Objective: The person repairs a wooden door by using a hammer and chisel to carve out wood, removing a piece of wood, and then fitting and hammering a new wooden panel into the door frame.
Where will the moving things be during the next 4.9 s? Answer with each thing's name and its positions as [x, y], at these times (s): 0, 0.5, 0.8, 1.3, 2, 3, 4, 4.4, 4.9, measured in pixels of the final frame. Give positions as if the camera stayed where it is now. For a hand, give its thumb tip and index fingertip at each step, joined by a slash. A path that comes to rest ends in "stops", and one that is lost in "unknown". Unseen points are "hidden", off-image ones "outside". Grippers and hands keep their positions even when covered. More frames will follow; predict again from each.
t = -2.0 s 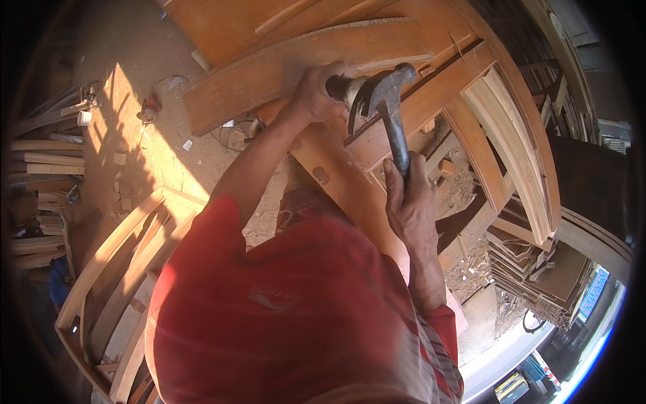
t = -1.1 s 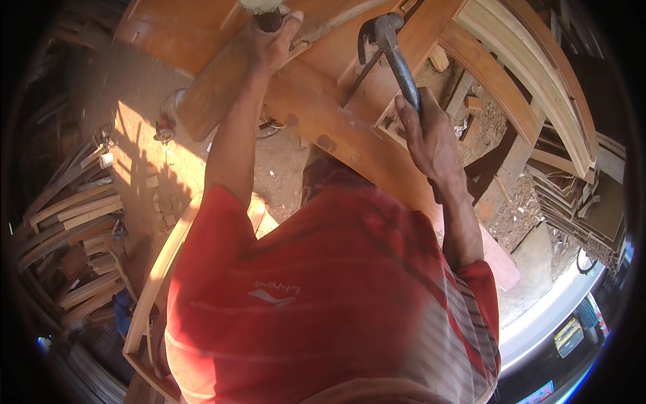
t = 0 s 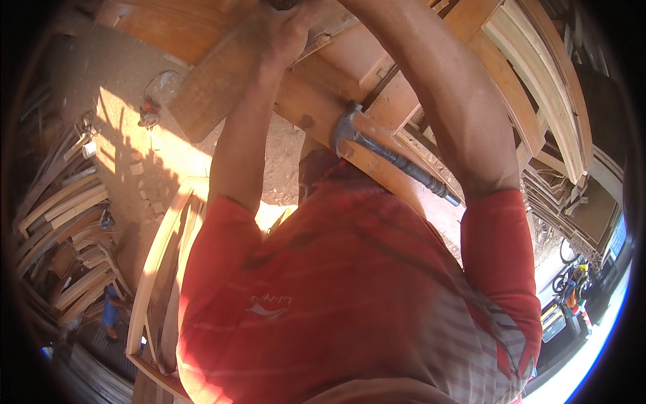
claw hammer: [389, 156] [389, 156] [389, 156] [389, 156] [428, 166] [540, 161] [366, 161] stops
dark-handled wood chisel: [283, 4] [280, 16] [358, 82] [360, 84] [359, 45] [358, 36] [342, 17] outside [370, 57]
left hand: outside/[303, 14] [330, 13]/[325, 20] [383, 88]/[378, 78] [380, 89]/[376, 82] [379, 55]/[368, 43] [380, 46]/[361, 35] [386, 21]/[364, 16] outside [398, 57]/[391, 49]
right hand: outside outside [403, 107]/[392, 94] [398, 121]/[398, 103] [438, 201]/[455, 185] [449, 162]/[459, 146] outside outside [443, 78]/[429, 41]

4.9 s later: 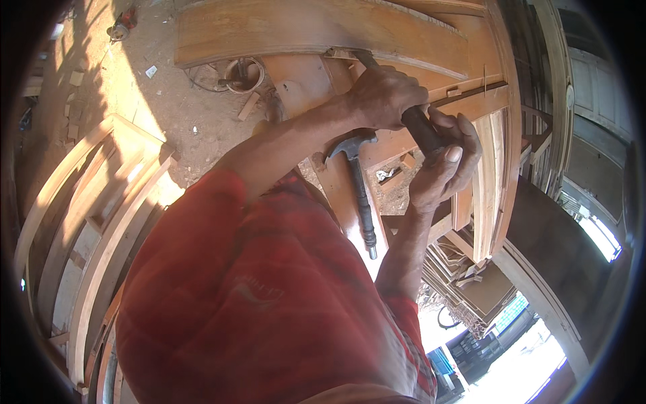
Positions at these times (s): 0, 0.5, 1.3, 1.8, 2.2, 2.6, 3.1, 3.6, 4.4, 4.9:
claw hammer: [359, 187] [360, 183] [480, 175] [509, 223] [383, 183] [351, 187] stops
dark-handled wood chisel: [402, 103] [418, 90] [420, 80] [423, 73] [423, 73] [427, 75] [434, 40] [423, 111] [417, 97] [417, 84]
left hand: [412, 113]/[414, 105] [424, 100]/[418, 87] [422, 90]/[424, 73] [431, 88]/[423, 66] [429, 83]/[421, 68] [434, 78]/[425, 66] [440, 50]/[429, 42] [435, 118]/[432, 109] [310, 66]/[329, 4] [306, 62]/[323, 7]
right hand: [465, 154]/[458, 122] [359, 207]/[369, 201] [471, 199]/[447, 194] [494, 216]/[467, 205] [369, 201]/[375, 204] [503, 92]/[490, 72] outside/[467, 7] [487, 124]/[477, 117] [475, 113]/[451, 109] [476, 84]/[455, 85]

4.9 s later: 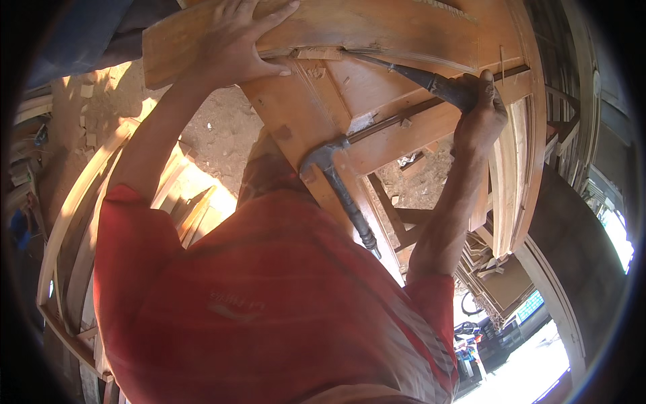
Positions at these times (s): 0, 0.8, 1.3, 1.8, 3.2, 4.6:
claw hammer: [342, 192] [342, 192] [342, 192] [342, 192] [342, 192] [293, 207]
dark-handled wood chisel: [419, 78] [426, 42] [419, 161] [331, 139] [288, 107] [318, 105]
curved wooden board: [318, 22] [318, 22] outside [318, 2] [305, 8] outside
left hand: [284, 67]/[292, 2] [285, 35]/outside [315, 47]/[324, 28] [284, 51]/outside [266, 63]/outside [312, 125]/[349, 120]
right hand: [490, 78]/[466, 77] [474, 43]/[461, 53] [401, 194]/[394, 178] [318, 182]/[318, 171] [289, 125]/[270, 132] [274, 197]/[263, 199]

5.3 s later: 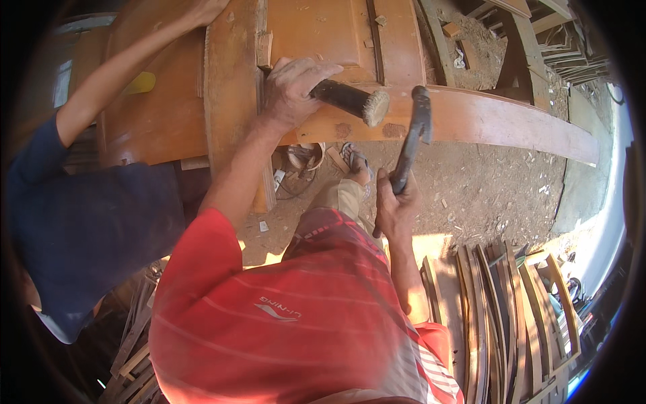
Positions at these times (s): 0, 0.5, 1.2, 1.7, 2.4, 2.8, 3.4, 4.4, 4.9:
claw hammer: [407, 157] [385, 160] [427, 85] [432, 97] stops
dark-handled wood chisel: [321, 90] [324, 87] [325, 90] [317, 88] [278, 126] [279, 123] [319, 87] outside [342, 35]
left hand: [335, 93]/[342, 68] [327, 85]/[342, 62] [336, 92]/[342, 60] [238, 130]/[195, 118] [239, 130]/[213, 127] [244, 131]/[213, 126] [261, 133]/[207, 115] [271, 140]/[219, 103] [271, 141]/[218, 104]
right hand: [386, 171]/[387, 184] [378, 167]/[379, 180] [434, 91]/[455, 76] [343, 102]/[334, 104] [280, 159]/[286, 141] [273, 154]/[279, 161] [331, 129]/[344, 122] outside [382, 14]/outside

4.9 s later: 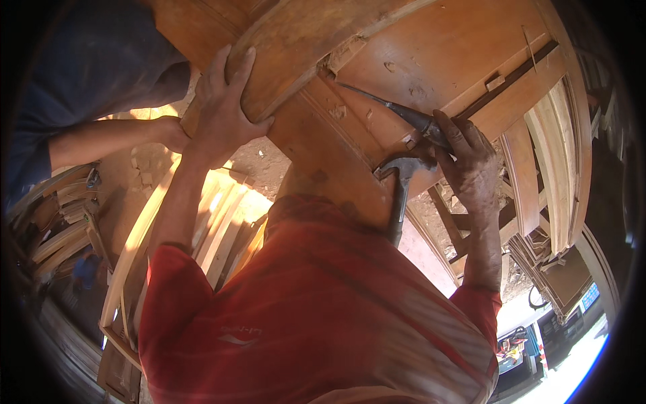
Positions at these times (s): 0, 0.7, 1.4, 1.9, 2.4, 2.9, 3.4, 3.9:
claw hammer: [400, 202] [400, 202] [400, 202] [400, 202] [400, 202] [400, 202] [425, 207] [536, 149]
dark-handled wood chisel: [406, 113] [434, 108] [440, 87] [445, 61] [447, 31] [464, 51] [463, 52] [458, 60]
left hand: [265, 118]/[254, 50] [270, 116]/[257, 48] [267, 117]/[256, 49] [266, 117]/[257, 50] [266, 116]/[259, 48] [453, 63]/[454, 45] [449, 53]/[448, 43] [439, 62]/[444, 52]
right hand: [448, 139]/[451, 107] [443, 146]/[460, 119] [464, 123]/[469, 91] [475, 87]/[474, 58] [481, 45]/[474, 17] [520, 78]/[533, 75] [416, 214]/[419, 220] [528, 143]/[522, 154]

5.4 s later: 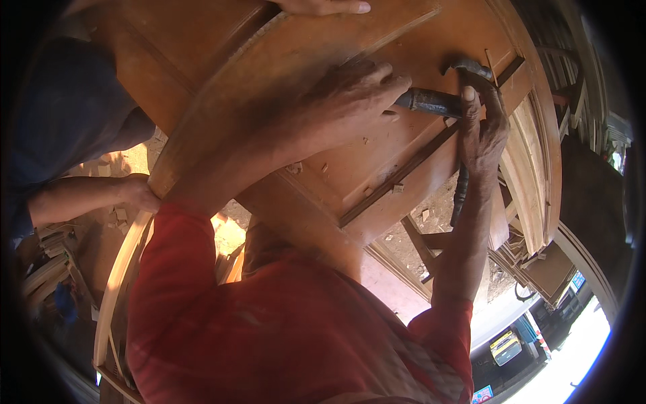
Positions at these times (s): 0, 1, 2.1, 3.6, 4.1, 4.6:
dark-handled wood chisel: [404, 98] [404, 84] [435, 84] [410, 65] stops
left hand: [384, 119]/[396, 84] [262, 143]/[241, 71] [265, 142]/[241, 71] [264, 139]/[245, 63] [256, 231]/[249, 187] [198, 259]/[196, 253]
right hand: [472, 86]/[471, 82] [481, 43]/[467, 46] [489, 48]/[487, 45] [289, 131]/[325, 87] [329, 130]/[365, 107] [256, 223]/[262, 212]

